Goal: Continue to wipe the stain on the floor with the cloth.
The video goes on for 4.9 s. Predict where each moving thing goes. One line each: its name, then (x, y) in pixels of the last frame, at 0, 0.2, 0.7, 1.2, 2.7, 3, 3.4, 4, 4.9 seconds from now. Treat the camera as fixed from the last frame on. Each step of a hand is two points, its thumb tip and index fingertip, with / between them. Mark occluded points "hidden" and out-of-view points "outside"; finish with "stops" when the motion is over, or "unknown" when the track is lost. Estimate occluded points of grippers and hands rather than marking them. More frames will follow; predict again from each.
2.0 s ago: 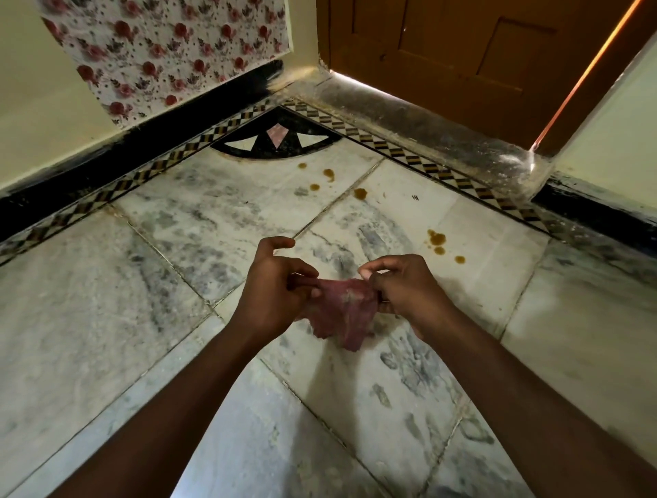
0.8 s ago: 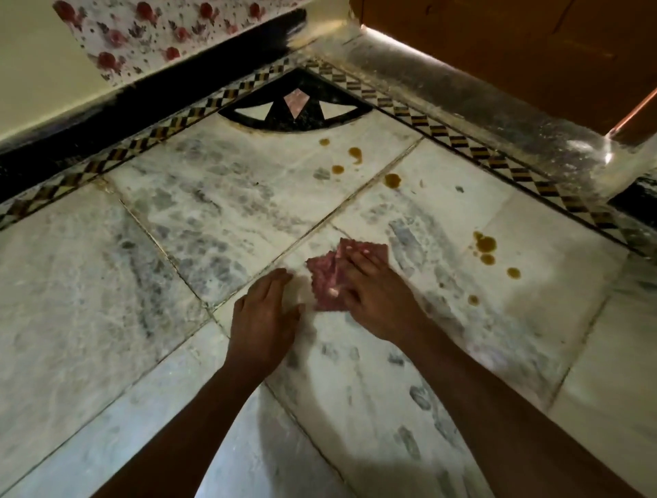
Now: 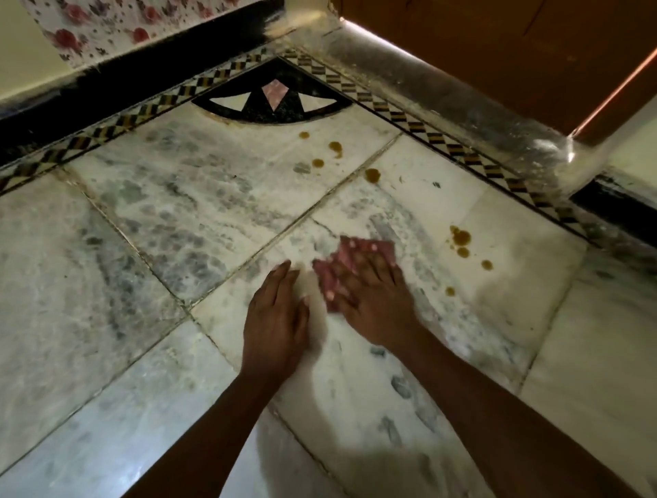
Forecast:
pink cloth: (351, 269) (450, 293) (521, 281) (540, 276) (420, 249) (499, 258) (444, 241) (445, 207) (385, 188)
left hand: (304, 298)/(293, 270) (319, 304)/(304, 277) (321, 305)/(304, 278) (321, 305)/(303, 278) (322, 304)/(304, 280) (323, 306)/(306, 282) (305, 225)/(295, 204) (301, 222)/(288, 206) (299, 223)/(285, 199)
right hand: (335, 295)/(336, 261) (420, 318)/(436, 277) (492, 283)/(526, 262) (512, 271)/(544, 260) (386, 272)/(399, 237) (465, 254)/(495, 236) (429, 257)/(427, 233) (421, 218)/(437, 194) (407, 160)/(419, 156)

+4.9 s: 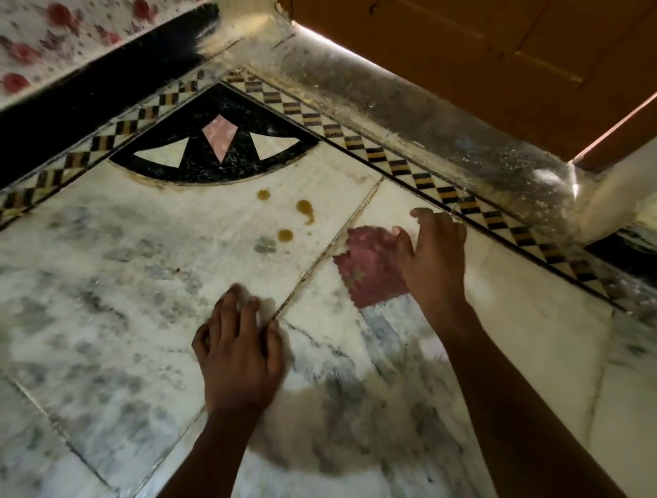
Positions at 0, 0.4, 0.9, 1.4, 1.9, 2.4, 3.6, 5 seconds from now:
pink cloth: (374, 266) (334, 236) (330, 222) (314, 225) (271, 204) (265, 221) (303, 183) (276, 208)
left hand: (270, 330)/(248, 299) (269, 328)/(251, 303) (269, 329)/(252, 305) (269, 327)/(252, 304) (269, 327)/(252, 302) (264, 323)/(232, 290) (145, 279)/(116, 254) (147, 276)/(117, 252)
right hand: (399, 232)/(412, 221) (304, 250)/(316, 217) (304, 237)/(307, 201) (294, 250)/(288, 220) (250, 230)/(242, 194) (243, 243)/(233, 213) (260, 171)/(285, 152) (257, 219)/(251, 203)

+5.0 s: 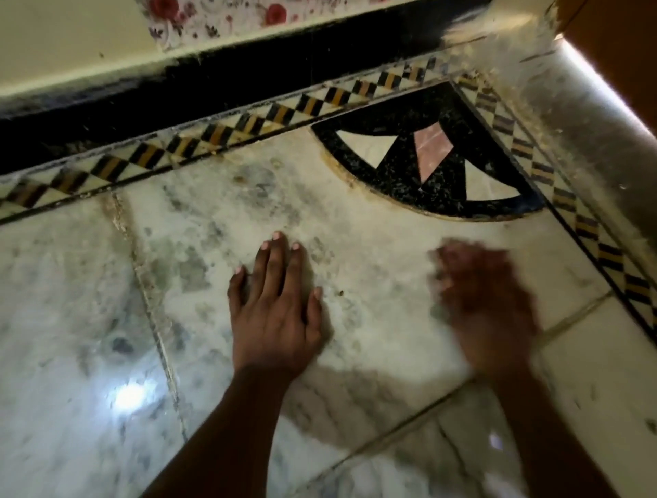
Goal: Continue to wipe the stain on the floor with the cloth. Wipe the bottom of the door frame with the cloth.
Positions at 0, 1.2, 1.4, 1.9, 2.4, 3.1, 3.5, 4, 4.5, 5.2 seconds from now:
pink cloth: (478, 279) (518, 380) (585, 476) outside outside hidden hidden hidden hidden hidden
left hand: (312, 289)/(291, 244) (339, 348)/(332, 293) outside/(400, 436) outside outside unknown
right hand: (448, 279)/(444, 252) (470, 382)/(479, 340) (539, 459)/(557, 415) outside outside unknown

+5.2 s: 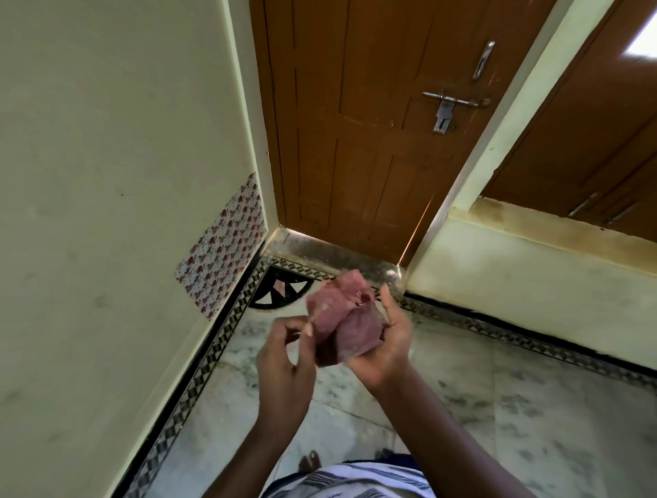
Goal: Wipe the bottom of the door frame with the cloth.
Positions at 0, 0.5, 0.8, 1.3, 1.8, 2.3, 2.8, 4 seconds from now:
pink cloth: (345, 317) (396, 260) (443, 259) (539, 226) (544, 219) (533, 181) (535, 179) (494, 196)
left hand: (308, 326)/(310, 330) (360, 228)/(368, 236) (410, 201)/(424, 213) (523, 197)/(509, 194) (533, 218)/(541, 203) (518, 177)/(524, 171) (512, 178)/(520, 174) (498, 207)/(493, 201)
right hand: (376, 284)/(333, 285) (384, 296)/(389, 257) (451, 261)/(444, 241) (548, 227)/(550, 201) (556, 226)/(556, 212) (545, 183)/(550, 182) (549, 179)/(550, 168) (507, 207)/(498, 203)

